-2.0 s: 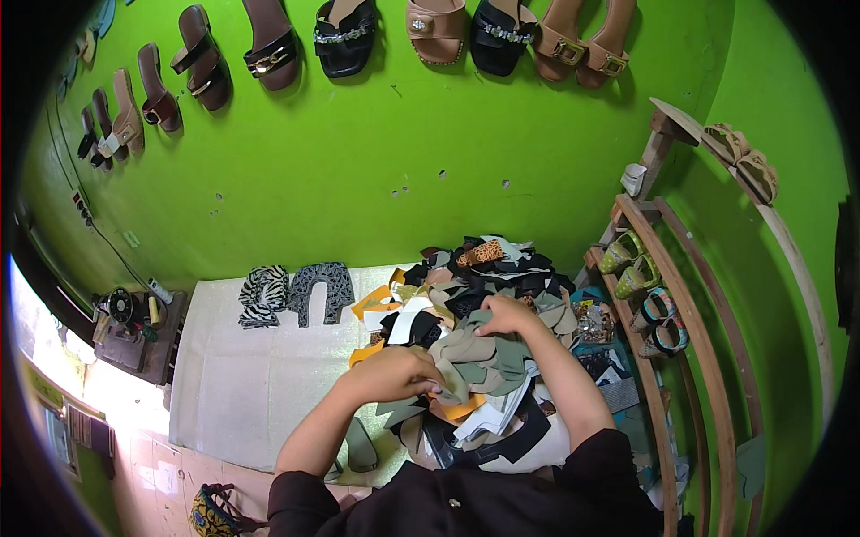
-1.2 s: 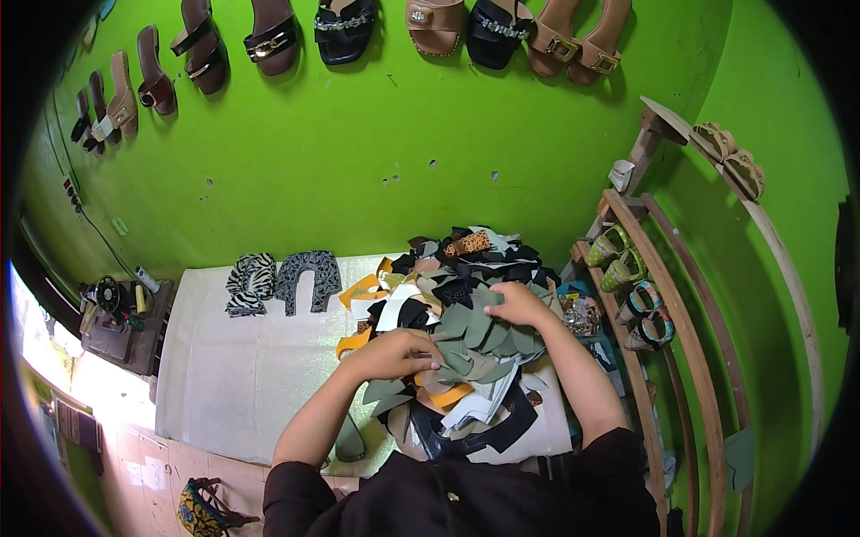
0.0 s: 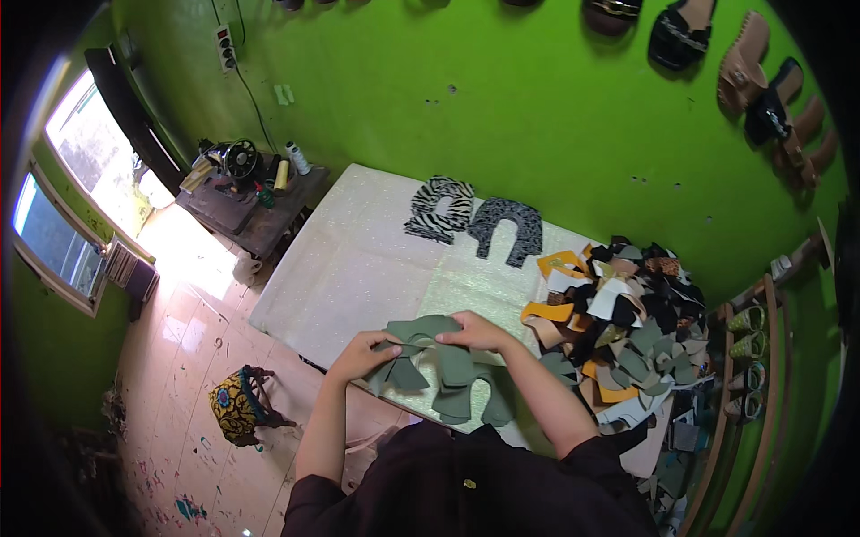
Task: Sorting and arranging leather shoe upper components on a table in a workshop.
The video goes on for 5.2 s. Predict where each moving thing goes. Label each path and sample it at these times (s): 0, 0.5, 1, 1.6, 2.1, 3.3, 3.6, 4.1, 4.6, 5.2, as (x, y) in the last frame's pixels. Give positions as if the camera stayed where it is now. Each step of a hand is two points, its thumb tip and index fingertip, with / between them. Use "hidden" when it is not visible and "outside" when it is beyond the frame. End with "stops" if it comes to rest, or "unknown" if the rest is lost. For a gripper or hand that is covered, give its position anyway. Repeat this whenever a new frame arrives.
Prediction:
bunch of green leather uppers: (423, 344) (395, 361) (417, 363) (406, 354) stops
stack of green U-shaped leather uppers: (474, 393) (474, 393) (474, 393) (482, 385) (480, 384) (490, 378) (485, 372) (498, 374) (511, 366) (501, 354)
left hand: (400, 350)/(401, 348) (372, 359)/(380, 351) (390, 348)/(396, 354) (469, 389)/(451, 352) (469, 394)/(459, 365) (474, 381)/(483, 372) (469, 366)/(456, 339) (496, 369)/(494, 355) (507, 360)/(525, 342) (496, 334)/(511, 323)
right hand: (436, 338)/(435, 335) (395, 371)/(383, 348) (441, 349)/(439, 350) (492, 394)/(526, 384) (489, 397)/(508, 388) (496, 383)/(503, 371) (498, 385)/(522, 364) (498, 398)/(523, 381) (501, 377)/(534, 357) (489, 367)/(497, 345)

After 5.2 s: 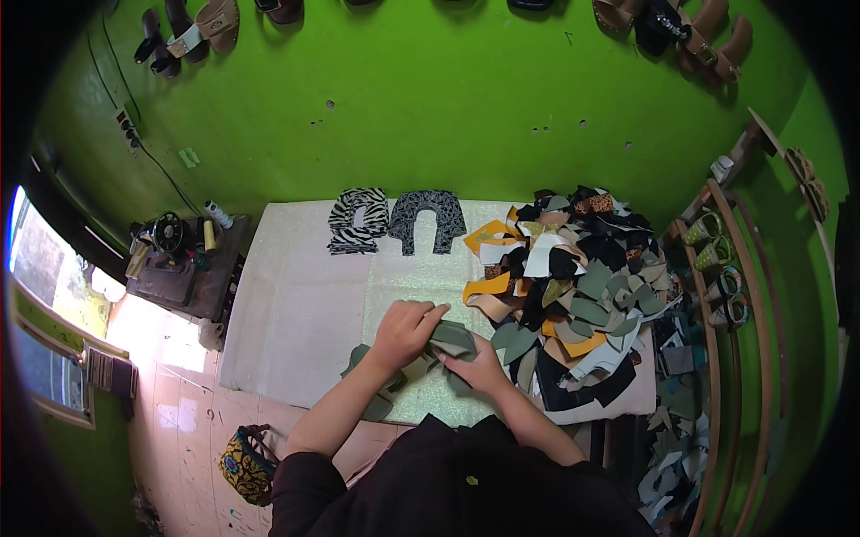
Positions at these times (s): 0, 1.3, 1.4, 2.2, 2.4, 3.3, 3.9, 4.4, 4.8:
stack of green U-shaped leather uppers: (447, 342) (443, 355) (446, 352) (445, 338) (448, 339) (441, 336) (443, 343) (439, 341) (425, 341)
left hand: (433, 326)/(442, 311) (438, 352)/(436, 340) (441, 351)/(438, 339) (444, 359)/(413, 326) (440, 359)/(417, 333) (432, 353)/(409, 325) (419, 360)/(414, 339) (416, 373)/(404, 352) (421, 357)/(400, 339)
right hand: (440, 359)/(441, 336) (450, 363)/(478, 335) (451, 362)/(479, 335) (452, 347)/(481, 319) (455, 358)/(483, 338) (443, 357)/(472, 339) (426, 366)/(433, 354) (431, 365)/(434, 358) (433, 335)/(433, 315)

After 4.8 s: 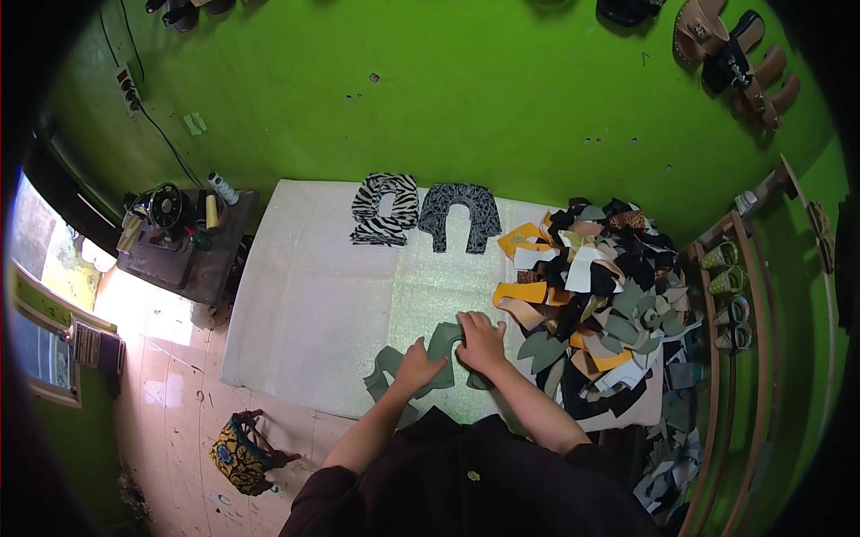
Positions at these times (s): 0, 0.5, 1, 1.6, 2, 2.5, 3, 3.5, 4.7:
stack of green U-shaped leather uppers: (450, 344) (459, 341) (457, 340) (461, 340) (464, 340) (457, 356) (414, 360) (355, 329) (356, 204)
left hand: (445, 361)/(421, 339) (459, 350)/(446, 316) (452, 357)/(428, 325) (455, 369)/(421, 342) (452, 358)/(435, 343) (445, 368)/(445, 359) (403, 381)/(408, 365) (332, 334)/(343, 329) (340, 209)/(332, 194)
right hand: (460, 339)/(461, 318) (459, 340)/(461, 318) (473, 338)/(472, 331) (484, 360)/(499, 335) (475, 362)/(493, 349) (477, 369)/(469, 362) (433, 369)/(430, 359) (358, 338)/(371, 321) (357, 204)/(372, 182)

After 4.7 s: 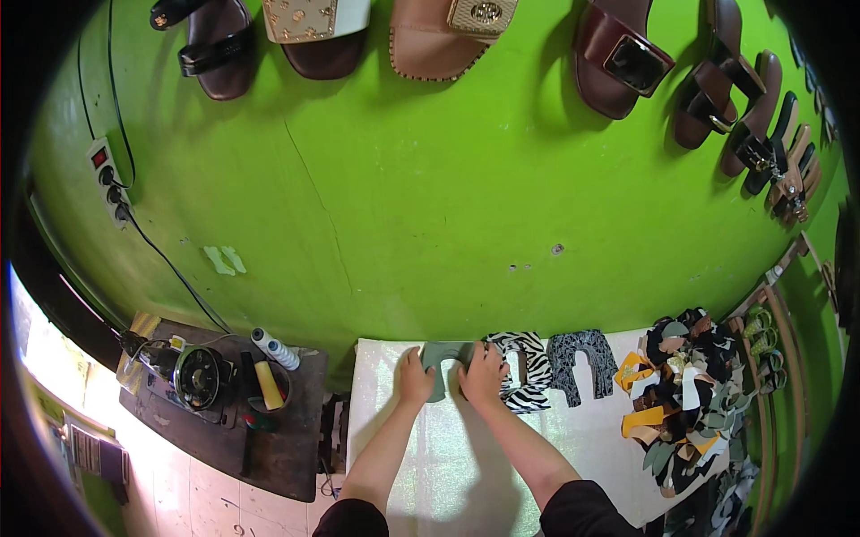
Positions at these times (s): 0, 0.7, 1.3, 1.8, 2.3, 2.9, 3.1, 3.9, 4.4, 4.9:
bunch of green leather uppers: (539, 526) (539, 526) (556, 526) (523, 533) (470, 514) (464, 521) (465, 518) (462, 523) (484, 535) (469, 523)
left hand: (435, 369)/(419, 351) (441, 394)/(443, 372) outside/(527, 522) (514, 536)/(522, 528) (469, 515)/(456, 505) (461, 530)/(452, 515) (443, 512)/(435, 498) (454, 519)/(446, 510) outside (453, 515)/(442, 506)
right hand: (464, 366)/(481, 341) (459, 401)/(462, 384) (567, 533)/(577, 514) outside/(528, 516) (484, 518)/(487, 505) (483, 525)/(484, 513) (490, 512)/(491, 495) (460, 518)/(467, 517) outside/(511, 533) (496, 524)/(503, 528)

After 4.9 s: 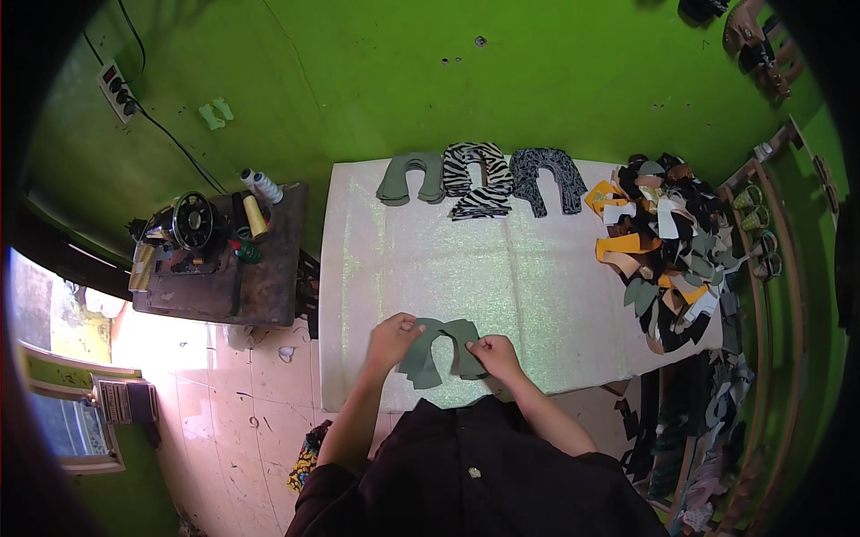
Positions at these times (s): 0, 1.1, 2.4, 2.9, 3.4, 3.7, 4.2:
bunch of green leather uppers: (441, 344) (443, 342) (446, 344) (447, 340) (444, 344) (442, 333) (427, 293)
left hand: (422, 329)/(414, 323) (435, 350)/(432, 338) (432, 364)/(402, 345) (436, 360)/(416, 328) (436, 336)/(431, 321) (429, 328)/(427, 318) (416, 310)/(418, 305)
right hand: (467, 345)/(476, 354) (461, 339)/(463, 335) (479, 359)/(489, 346) (460, 364)/(478, 331) (453, 339)/(453, 323) (453, 333)/(455, 322) (446, 306)/(444, 298)

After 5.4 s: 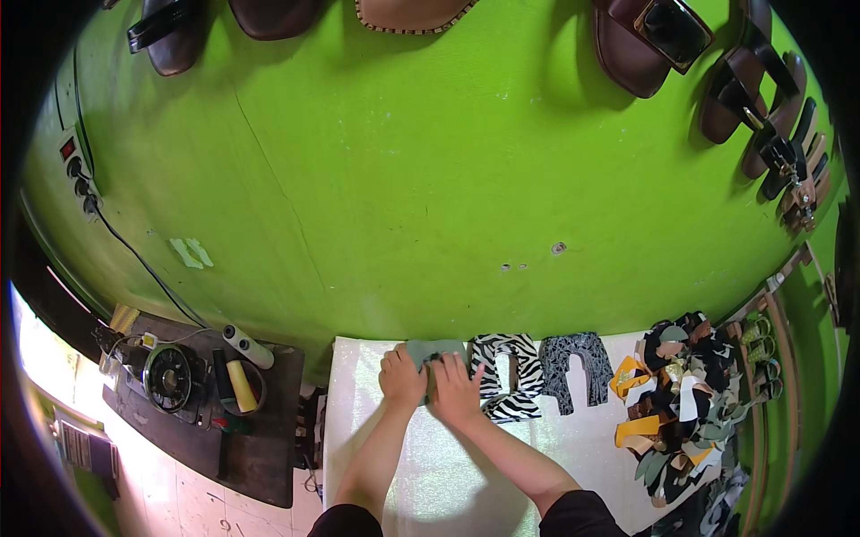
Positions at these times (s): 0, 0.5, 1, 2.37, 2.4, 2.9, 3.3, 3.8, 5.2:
green leather piece with beige backing: hidden hidden hidden (706, 425) (709, 427) (694, 480) (629, 487) (637, 480) (572, 513)
left hand: (425, 370)/(401, 347) (435, 367)/(431, 338) (417, 407)/(425, 402) (651, 472)/(650, 464) (657, 471)/(656, 463) (680, 479)/(681, 472) (625, 486)/(626, 472) (619, 503)/(611, 492) (592, 510)/(593, 489)
right hand: (440, 386)/(438, 362) (441, 399)/(443, 372) (512, 485)/(512, 466) (708, 430)/(711, 427) (712, 431)/(714, 427) (705, 475)/(713, 444) (640, 500)/(639, 484) (628, 503)/(625, 484) (630, 480)/(633, 471)

